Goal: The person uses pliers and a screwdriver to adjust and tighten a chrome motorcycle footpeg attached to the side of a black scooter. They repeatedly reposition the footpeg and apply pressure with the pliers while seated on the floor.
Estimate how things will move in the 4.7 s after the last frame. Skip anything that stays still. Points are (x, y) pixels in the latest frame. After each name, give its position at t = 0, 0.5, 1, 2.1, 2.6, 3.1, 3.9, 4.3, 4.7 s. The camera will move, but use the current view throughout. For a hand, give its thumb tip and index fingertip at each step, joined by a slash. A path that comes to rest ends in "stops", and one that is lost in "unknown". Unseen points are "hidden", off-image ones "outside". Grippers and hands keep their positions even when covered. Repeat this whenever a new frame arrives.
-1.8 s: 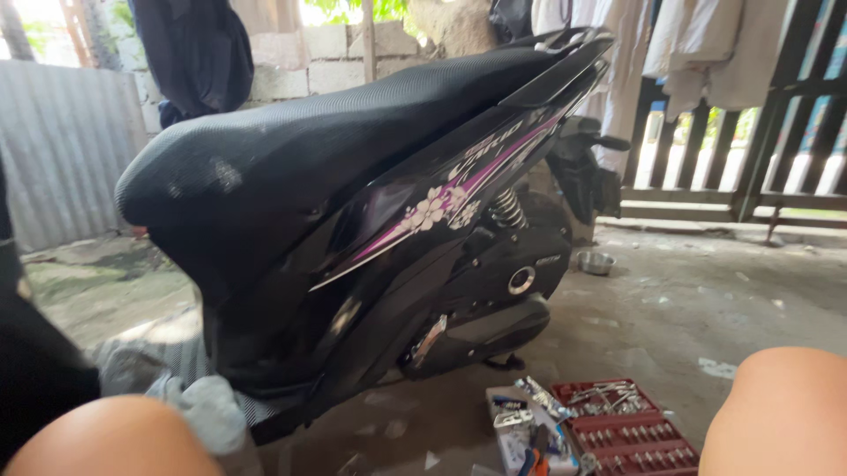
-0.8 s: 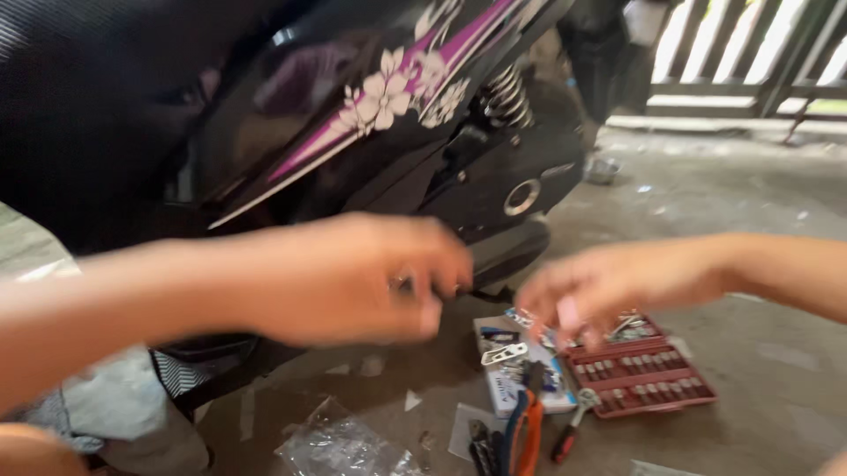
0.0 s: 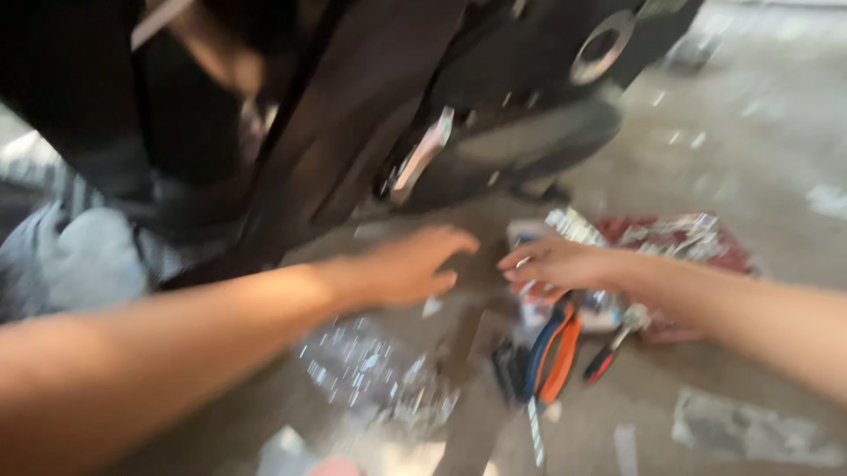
orange and blue pliers: (555, 346) (555, 346) (516, 354) (473, 179) (463, 170) (480, 221) (503, 291) (482, 252) (478, 248)
chrome footpeg: (422, 153) (422, 153) (422, 153) (467, 170) (445, 178) (451, 180) (459, 184) stops
left hand: (457, 286)/(482, 249) (417, 281)/(435, 248) (420, 274)/(435, 246) (369, 185)/(388, 206) (365, 184)/(387, 206) (366, 187)/(387, 209) (387, 216)/(394, 215) stops
right hand: (510, 275)/(500, 263) (481, 294)/(476, 283) (500, 354)/(515, 333) (463, 165)/(459, 169) (457, 143)/(470, 138) unknown

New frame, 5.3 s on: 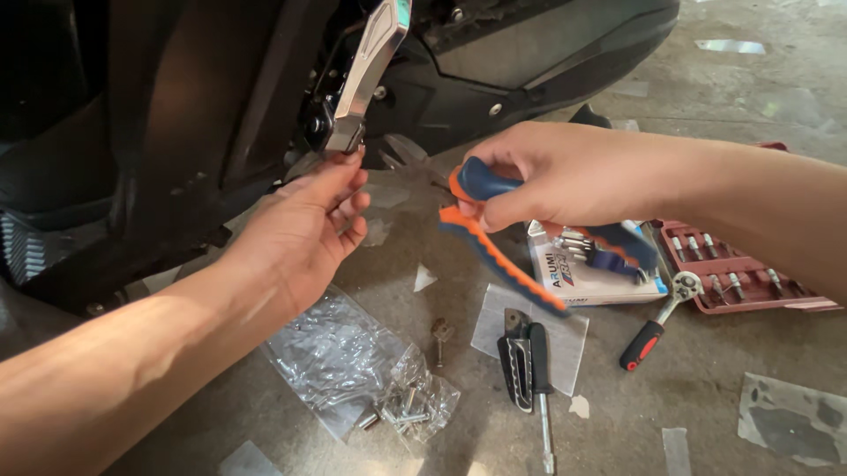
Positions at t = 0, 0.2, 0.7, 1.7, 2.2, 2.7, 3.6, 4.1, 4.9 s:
orange and blue pliers: (510, 222) (514, 225) (523, 226) (580, 310) (580, 310) (580, 310) (515, 189) (521, 4) outside
right hand: (479, 226)/(479, 224) (474, 229)/(473, 228) (476, 234)/(484, 230) (444, 197)/(443, 187) (376, 112)/(365, 123) (489, 247)/(532, 223) (532, 188)/(516, 157) outside outside

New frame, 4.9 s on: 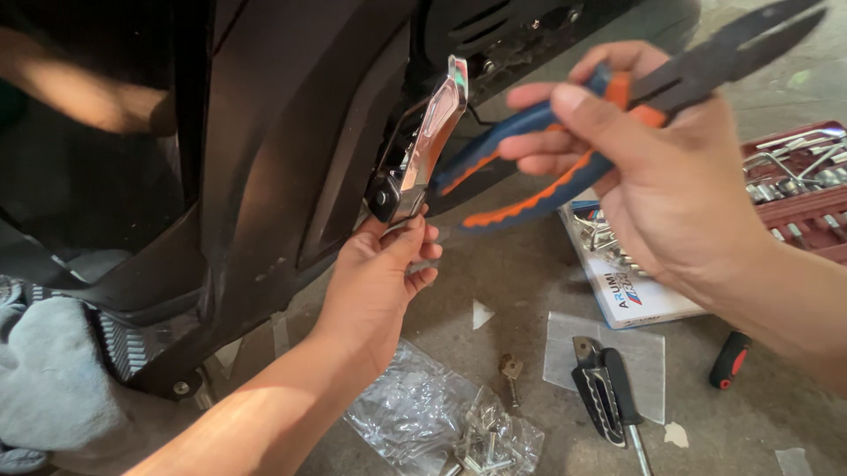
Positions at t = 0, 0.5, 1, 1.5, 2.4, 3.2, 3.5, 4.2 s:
orange and blue pliers: (609, 119) (624, 111) (648, 238) (658, 291) (634, 308) stops
chrome footpeg: (434, 130) (432, 126) (426, 123) (430, 127) (433, 118) (431, 113) (428, 114) (434, 102)
ratchet wrench with red and black handle: (731, 357) (731, 357) (731, 357) (731, 357) (814, 254) (556, 136) (569, 145) (822, 283)
left hand: (419, 220)/(426, 215) (418, 218)/(424, 212) (392, 225)/(410, 202) (368, 165)/(408, 198) (374, 162)/(401, 206) (376, 155)/(409, 198) (372, 156)/(409, 197) (407, 67)/(451, 72)
right hand: (591, 76)/(590, 58) (587, 77)/(584, 53) (600, 272)/(624, 251) (598, 309)/(600, 270) (747, 219)/(763, 238) (495, 86)/(497, 82) (483, 102)/(484, 99) (763, 298)/(810, 317)

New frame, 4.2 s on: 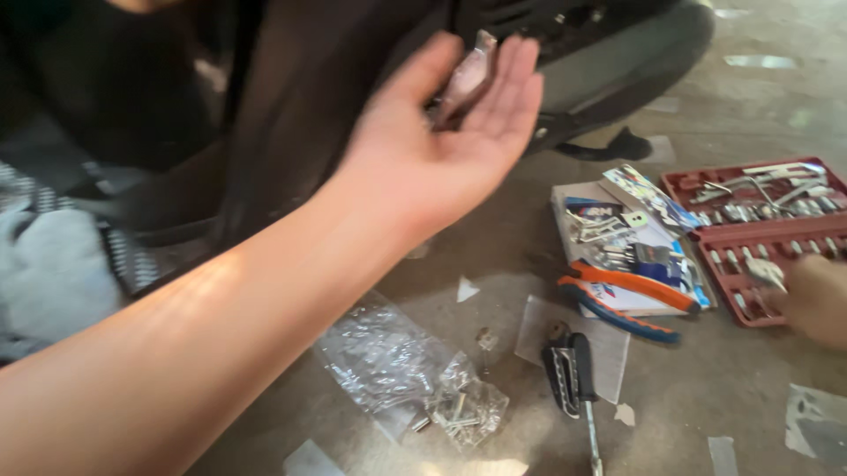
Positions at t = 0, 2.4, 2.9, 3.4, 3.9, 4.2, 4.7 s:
chrome footpeg: (466, 79) (443, 232) (432, 248) (407, 240) (418, 193) (424, 164) (389, 157)
left hand: (446, 45)/(484, 54) outside unknown
right hand: (729, 297)/(768, 317) (494, 173)/(431, 224) (505, 183)/(476, 144) (451, 320)/(427, 125) (425, 252)/(410, 132) (428, 221)/(372, 106) (426, 151)/(434, 63)

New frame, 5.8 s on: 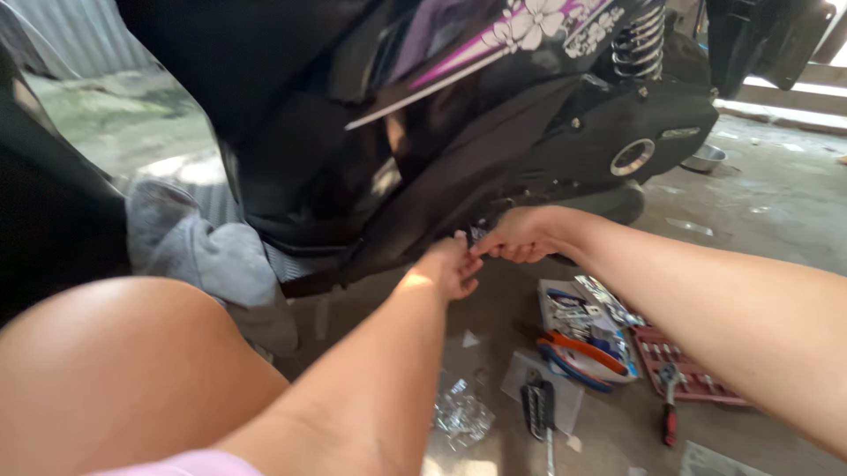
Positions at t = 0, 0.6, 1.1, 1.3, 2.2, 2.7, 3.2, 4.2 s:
chrome footpeg: (478, 238) (477, 248) (481, 248) (487, 255) (482, 238) (499, 216) (501, 231) (475, 269)
right hand: (470, 254)/(495, 258) (463, 256)/(466, 278) (477, 247)/(486, 276) (481, 248)/(498, 271) (493, 256)/(511, 247) (490, 233)/(523, 214) (496, 243)/(536, 237) (495, 298)/(493, 304)

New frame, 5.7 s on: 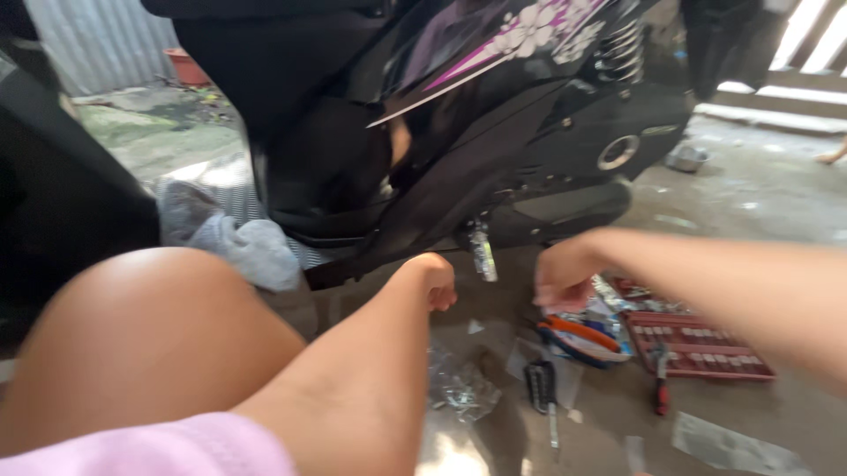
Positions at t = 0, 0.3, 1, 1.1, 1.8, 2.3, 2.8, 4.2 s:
orange and blue pliers: (577, 336) (577, 336) (577, 336) (577, 336) (569, 308) (530, 277) stops
chrome footpeg: (483, 255) (478, 255) (502, 255) (501, 250) (490, 227) (505, 252) (505, 242) (501, 258)
left hand: (459, 295)/(459, 304) (474, 260)/(480, 270) (492, 223)/(510, 236) (493, 218)/(509, 231) (504, 211)/(490, 232) (528, 247)/(501, 250) (526, 246)/(500, 249) (492, 220)/(501, 228)
right hand: (535, 297)/(549, 305) (670, 203)/(683, 207) (596, 311)/(593, 319) (594, 302)/(591, 303) (567, 307)/(550, 295) (547, 298)/(530, 269) (544, 296)/(536, 264) (551, 298)/(552, 282)

